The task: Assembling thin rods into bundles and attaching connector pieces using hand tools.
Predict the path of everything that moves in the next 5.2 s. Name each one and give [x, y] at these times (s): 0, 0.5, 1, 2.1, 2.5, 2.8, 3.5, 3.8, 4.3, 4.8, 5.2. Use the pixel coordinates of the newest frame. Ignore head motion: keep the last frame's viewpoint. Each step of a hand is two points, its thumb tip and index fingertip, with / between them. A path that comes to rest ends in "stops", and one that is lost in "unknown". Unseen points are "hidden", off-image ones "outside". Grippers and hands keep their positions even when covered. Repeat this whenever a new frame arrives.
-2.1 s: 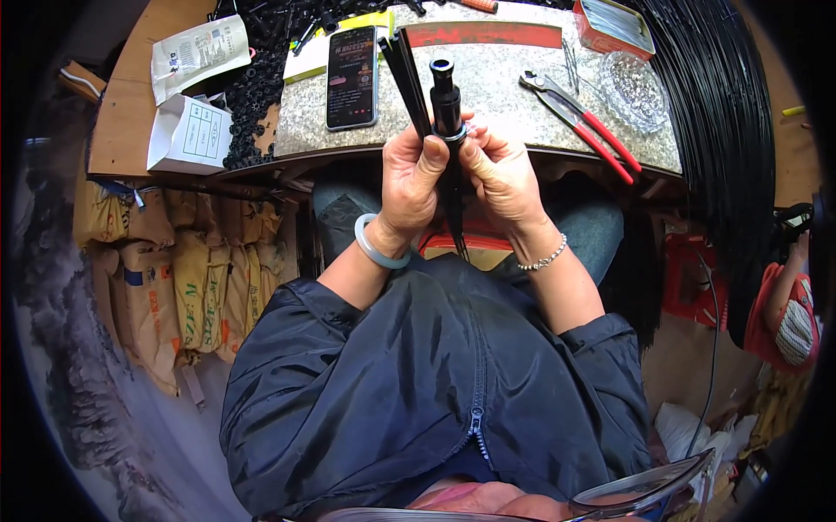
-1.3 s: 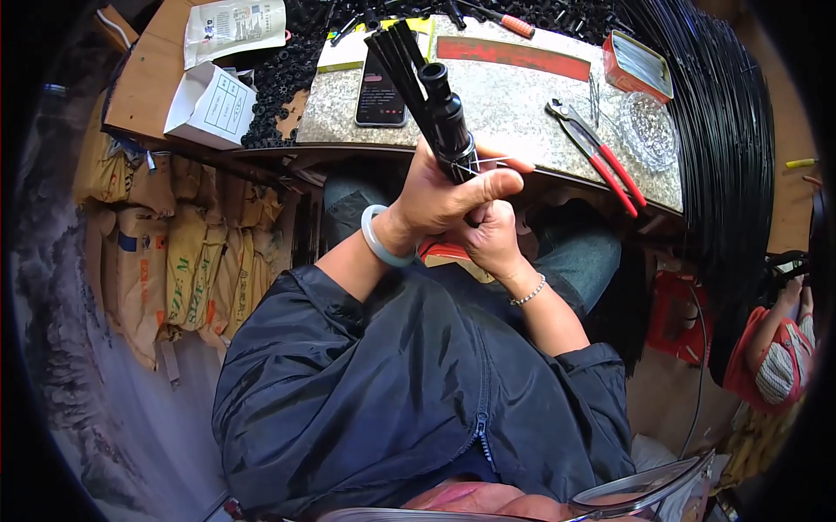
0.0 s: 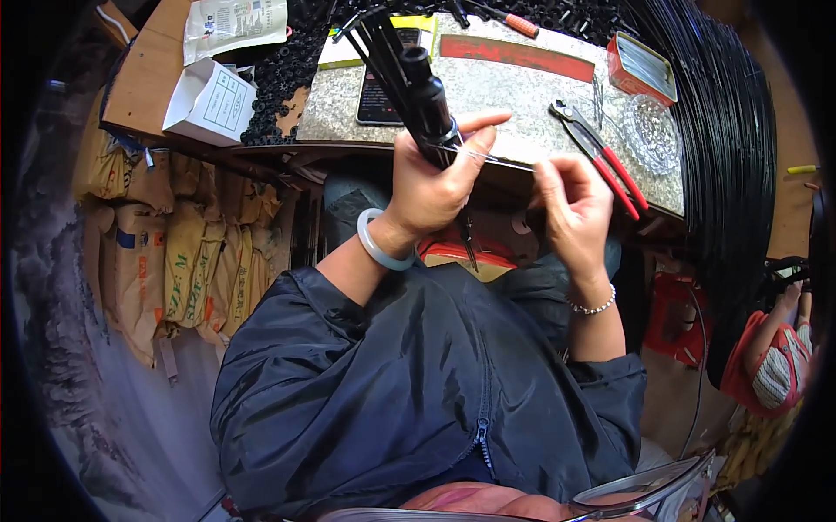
bundle of black rods with tubular connector: [439, 146] [434, 130] [445, 142] [442, 149] [452, 159] [456, 159] [454, 157] [460, 160] [489, 171] stops
red-handled pincers: [596, 153] [565, 194] [575, 192] [528, 201] [527, 240] [529, 230] [533, 209] [543, 202] [592, 149] [573, 141] [573, 156]
left hand: [490, 134]/[502, 118] [481, 121]/[491, 105] [491, 134]/[503, 119] [489, 145]/[502, 121] [501, 153]/[517, 133] [504, 158]/[519, 143] [499, 164]/[515, 141] [499, 152]/[517, 134] [532, 181]/[543, 159] [522, 186]/[537, 161] [529, 188]/[539, 166]
right hand: [544, 165]/[544, 167] [601, 182]/[612, 187] [597, 224]/[562, 239] [553, 254]/[570, 246] [550, 315]/[531, 277] [556, 299]/[539, 262] [555, 254]/[542, 212] [568, 244]/[583, 238] [500, 195]/[519, 158] [502, 191]/[513, 169] [502, 195]/[515, 175]

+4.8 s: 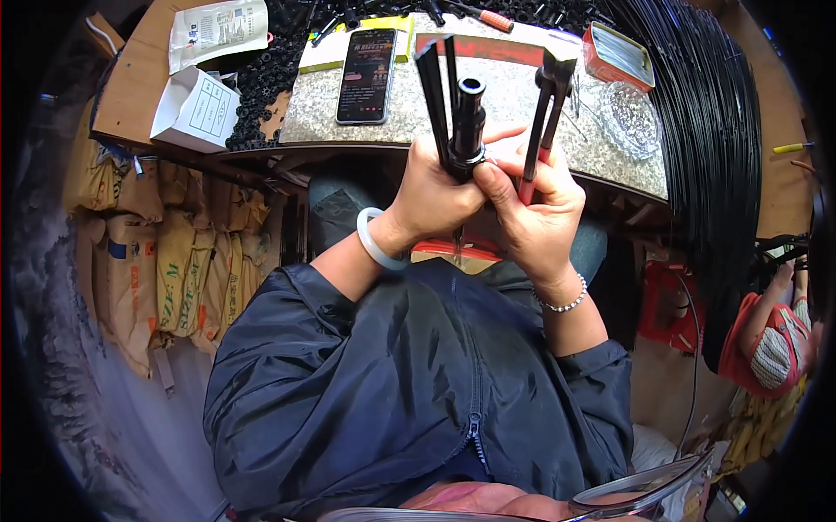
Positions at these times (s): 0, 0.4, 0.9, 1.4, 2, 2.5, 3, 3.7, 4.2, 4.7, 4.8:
bundle of black rods with tubular connector: [460, 162] [461, 158] [447, 155] [443, 145] [454, 162] [446, 161] [448, 154] [446, 151] [426, 144] [449, 144] [450, 145]
red-handled pincers: [542, 124] [544, 139] [566, 147] [562, 186] [522, 247] [517, 216] [518, 231] [518, 201] [606, 110] [619, 105] [612, 102]
left hand: [498, 173]/[511, 148] [504, 175]/[512, 152] [492, 142]/[502, 130] [485, 135]/[499, 120] [498, 153]/[513, 131] [492, 152]/[509, 131] [495, 151]/[513, 130] [493, 145]/[509, 123] [476, 134]/[486, 112] [495, 137]/[510, 115] [494, 137]/[510, 114]
right hand: [476, 177]/[486, 156] [476, 182]/[488, 162] [512, 186]/[532, 161] [579, 215]/[605, 200] [534, 368]/[515, 310] [531, 258]/[545, 195] [523, 310]/[507, 260] [536, 238]/[521, 194] [628, 138]/[629, 131] [633, 127]/[644, 129] [634, 123]/[637, 122]

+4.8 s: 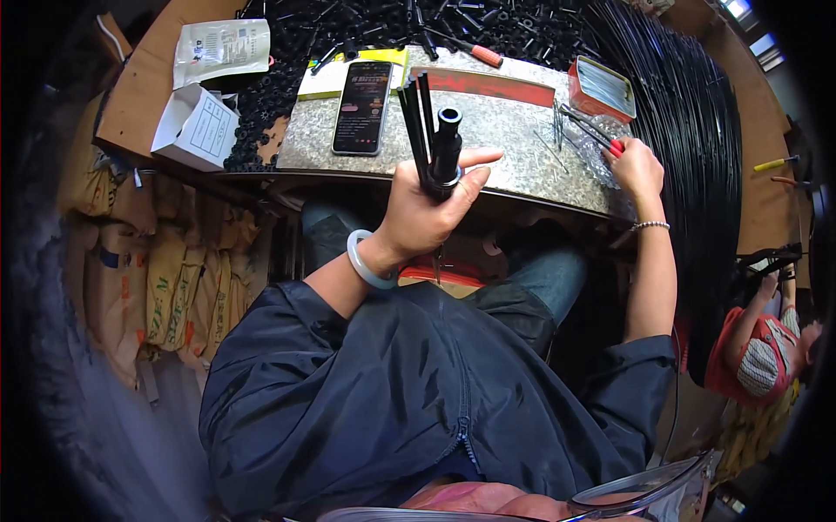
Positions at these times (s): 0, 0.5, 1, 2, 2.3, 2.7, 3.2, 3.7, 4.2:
bundle of black rods with tubular connector: [439, 180] [444, 183] [451, 201] [440, 187] [411, 161] [424, 167] [420, 165] [374, 160] [443, 230]
red-handled pincers: [594, 133] [618, 130] [479, 277] [504, 240] [511, 202] [511, 211] [504, 213] [524, 164] [539, 166]
left hand: [480, 173]/[495, 152] [486, 176]/[501, 157] [481, 200]/[500, 176] [487, 199]/[500, 174] [451, 152]/[468, 132] [450, 180]/[481, 141] [459, 165]/[481, 136] [394, 112]/[421, 89] [340, 164]/[388, 175]
right hand: [615, 152]/[618, 151] [629, 147]/[635, 138] [479, 208]/[495, 199] [466, 197]/[482, 173] [513, 245]/[497, 215] [523, 255]/[510, 220] [509, 245]/[514, 241] [536, 196]/[550, 171] [512, 311]/[510, 223]

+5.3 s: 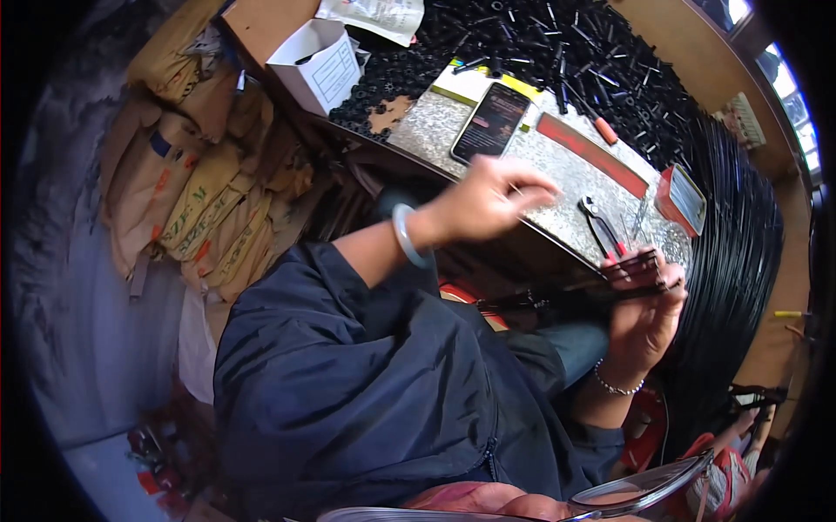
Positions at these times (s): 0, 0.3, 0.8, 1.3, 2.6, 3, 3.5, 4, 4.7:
bundle of black rods with tubular connector: [575, 290] [577, 287] [595, 275] [600, 289] [594, 284] [596, 290] [598, 293] [591, 287] [588, 287]
small black ring connector: hidden hidden hidden [658, 191] [642, 238] [639, 257] [644, 235] [634, 234] [628, 236]
left hand: [546, 202]/[551, 192] [385, 113]/[383, 104] [408, 78]/[416, 68] [646, 172]/[668, 171] [631, 250]/[648, 227] [627, 264]/[639, 246] [627, 258]/[656, 206] [626, 245]/[649, 226] [630, 266]/[663, 231]
right hand: [681, 300]/[659, 284] [661, 286]/[660, 274] [602, 256]/[609, 254] [604, 277]/[602, 277] [613, 274]/[616, 257] [610, 269]/[606, 256] [611, 264]/[609, 256] [614, 263]/[608, 258] [607, 273]/[556, 268]

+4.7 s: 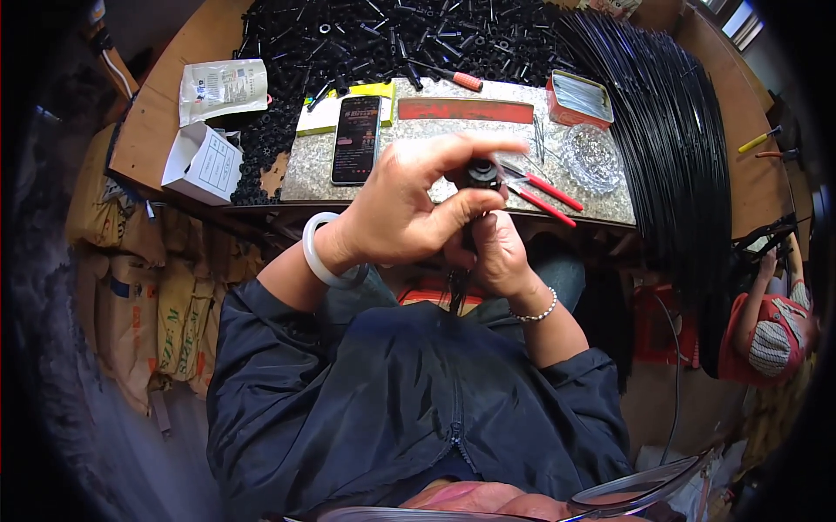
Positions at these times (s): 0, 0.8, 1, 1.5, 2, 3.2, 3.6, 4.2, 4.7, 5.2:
bundle of black rods with tubular connector: [468, 240] [458, 200] [432, 204] [380, 196] [399, 184] [415, 217] [416, 218] [426, 219] [423, 215] [427, 212]
red-handled pincers: [533, 191] [533, 191] [533, 191] [507, 174] [519, 200] [482, 259] [480, 258] [485, 254] [571, 139] [568, 136]
small black ring connector: [483, 171] [461, 168] [431, 185] [371, 176] [400, 169] [415, 202] [416, 203] [427, 207] [423, 200] [428, 198]
left hand: [492, 198]/[508, 144] [496, 191]/[487, 129] [482, 178]/[498, 191] [410, 154]/[428, 143] [422, 154]/[436, 146] [448, 183]/[464, 175] [449, 185]/[465, 177] [454, 187]/[469, 177] stops
right hand: [485, 216]/[444, 236] [447, 213]/[442, 204] [447, 238]/[451, 211] [511, 203]/[523, 197] [532, 228]/[533, 201] [513, 329]/[489, 301] [496, 302]/[489, 240] [492, 277]/[497, 285] [587, 155]/[594, 148] [591, 150]/[590, 140]

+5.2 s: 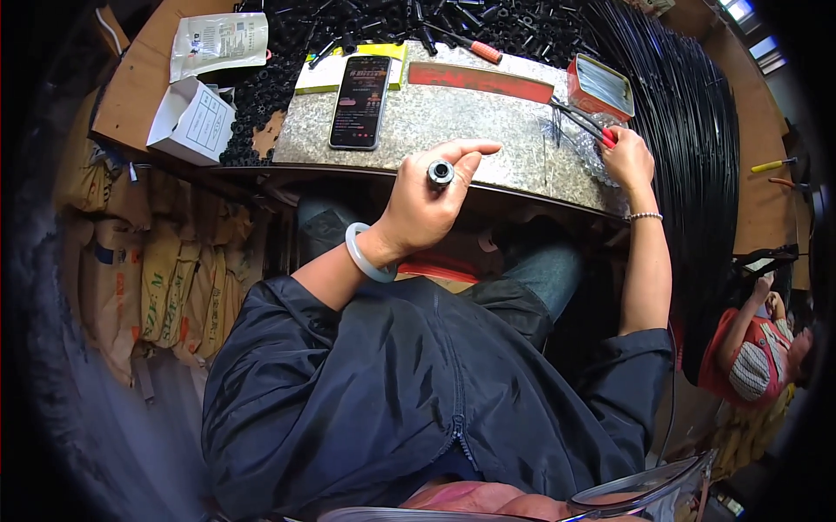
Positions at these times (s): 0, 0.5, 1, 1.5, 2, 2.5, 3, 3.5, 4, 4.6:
bundle of black rods with tubular connector: [438, 187] [460, 199] [455, 209] [444, 212] [445, 206] [447, 201] [424, 168] [429, 171] [434, 162] [469, 158]
red-handled pincers: [585, 124] [500, 268] [465, 290] [510, 266] [464, 302] [505, 236] [506, 210] [505, 211] [523, 201] [504, 138]
small black ring connector: [440, 171] [464, 185] [458, 195] [448, 196] [448, 192] [449, 187] [425, 151] [431, 154] [438, 143] [506, 67]
left hand: [476, 159]/[492, 153] [500, 176]/[512, 164] [504, 211]/[509, 168] [491, 182]/[500, 188] unknown
right hand: [608, 141]/[608, 131] [513, 197]/[526, 189] [462, 221]/[483, 202] [499, 190]/[515, 182] [453, 222]/[471, 203] [459, 204]/[479, 177] [521, 256]/[503, 219] [518, 258]/[520, 259] [533, 242]/[549, 228] [496, 201]/[502, 159]

